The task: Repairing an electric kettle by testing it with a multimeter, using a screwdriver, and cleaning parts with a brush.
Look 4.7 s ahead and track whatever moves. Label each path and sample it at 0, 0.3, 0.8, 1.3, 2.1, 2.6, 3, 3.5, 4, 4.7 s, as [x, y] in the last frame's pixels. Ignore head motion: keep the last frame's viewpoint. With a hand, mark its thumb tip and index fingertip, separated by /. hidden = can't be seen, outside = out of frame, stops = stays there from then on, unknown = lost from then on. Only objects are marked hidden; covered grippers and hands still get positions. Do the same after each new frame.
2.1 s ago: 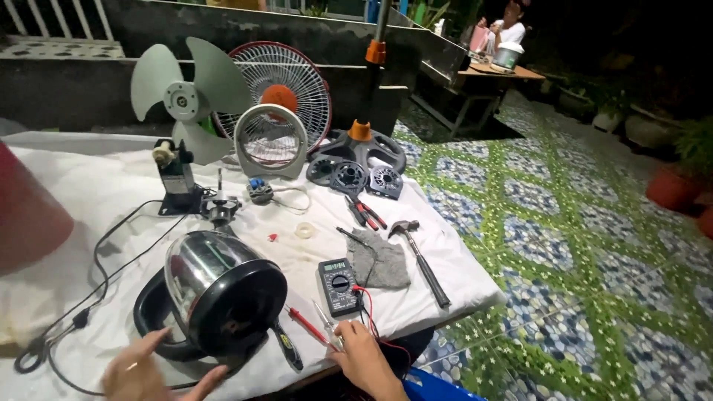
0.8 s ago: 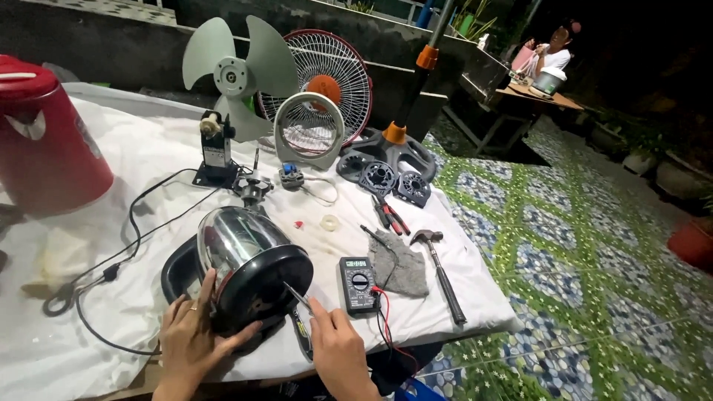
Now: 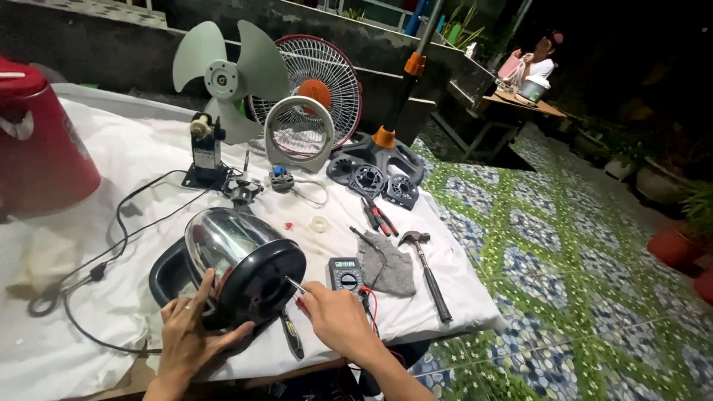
thin clear-handled screwdriver: [299, 286] [333, 292] [312, 279] [326, 291] stops
red multimeter probe: [312, 310] [312, 310] [312, 310] [285, 328] [221, 345] [231, 328] [247, 318] [247, 318] [249, 316] [305, 302]
black multimeter probe: [363, 237] [363, 237] [363, 237] [363, 237] [363, 236] [315, 298] [284, 311] [279, 312] [283, 314] [285, 309]
left hand: [249, 326]/[209, 271] [236, 322]/[207, 262] [224, 325]/[208, 316] [292, 343]/[301, 336] [220, 368]/[218, 336] [233, 346]/[233, 326] [246, 337]/[249, 319] [248, 334]/[252, 320] [250, 334]/[251, 320] [305, 327]/[309, 315]
right hand: [307, 296]/[304, 296] [333, 302]/[329, 290] [313, 301]/[310, 290] [296, 349]/[296, 345] [371, 244]/[372, 240] [323, 308]/[320, 293] [296, 326]/[292, 310] [290, 329]/[286, 316] [292, 327]/[291, 314] [307, 355]/[313, 344]

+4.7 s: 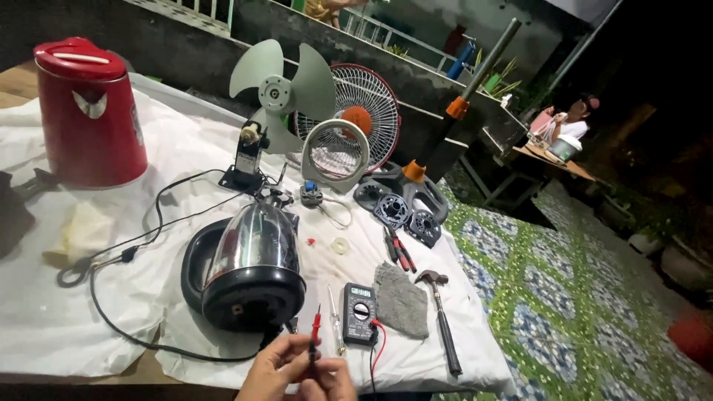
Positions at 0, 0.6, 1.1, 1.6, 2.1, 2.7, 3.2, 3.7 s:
steel electric kettle with black handle: [253, 268] [251, 270] [254, 265] [261, 254] [249, 249] [249, 252] [251, 265] [237, 257]
red multimeter probe: [315, 326] [398, 251] [395, 282] stops
black multimeter probe: [294, 330] [388, 251] [399, 288] stops
paintbrush with black handle: [295, 347] [295, 347] hidden hidden hidden [290, 313] [292, 323] [313, 317]
left hand: [310, 353]/[316, 341] [204, 263]/[179, 255] [200, 263]/[198, 249] [207, 255]/[198, 243] [207, 266]/[193, 253] [229, 225]/[223, 201] [221, 226]/[214, 207] [180, 227]/[161, 212]
right hand: [307, 384]/[316, 373] [391, 280]/[400, 263] [284, 316]/[306, 274] [285, 316]/[304, 276] [275, 311]/[299, 267] [288, 322]/[300, 295] [288, 324]/[294, 308] [312, 319]/[312, 301]

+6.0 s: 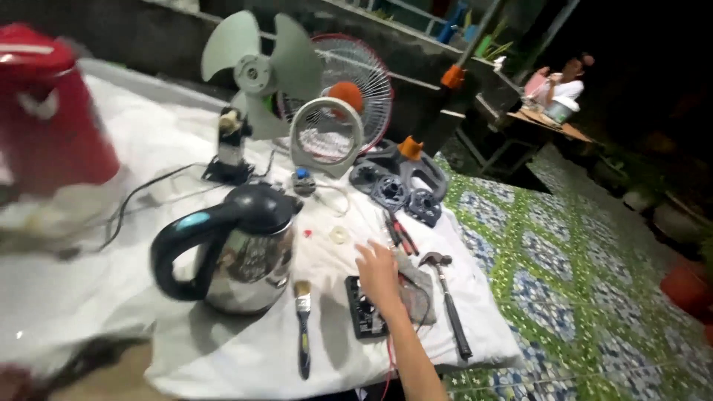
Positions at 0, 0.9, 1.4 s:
black power cord with plug: [115, 232] outside [41, 305]
left hand: [62, 354]/[59, 353] outside/[81, 392] [24, 319]/[64, 274]
right hand: [358, 259]/[359, 245] [308, 338]/[313, 319] [305, 343]/[313, 322]

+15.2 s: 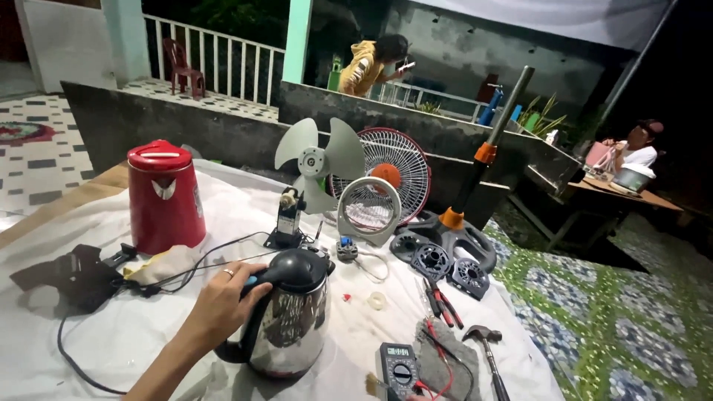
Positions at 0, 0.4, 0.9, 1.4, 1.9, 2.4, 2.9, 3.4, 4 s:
steel electric kettle with black handle: [286, 315] [284, 317] [289, 319] [290, 323] [293, 330] [300, 330] [297, 318] [298, 319] [287, 294]
paintbrush with black handle: hidden hidden [354, 380] [354, 380] [355, 378] [354, 377] [354, 377] [326, 351] [382, 400]
left hand: [266, 288]/[265, 267] [266, 290]/[263, 269] [264, 305]/[272, 281] [243, 310]/[244, 310] [252, 316]/[250, 330] [277, 343]/[272, 355] [259, 320]/[256, 336] [254, 323]/[252, 343] [234, 252]/[242, 283]

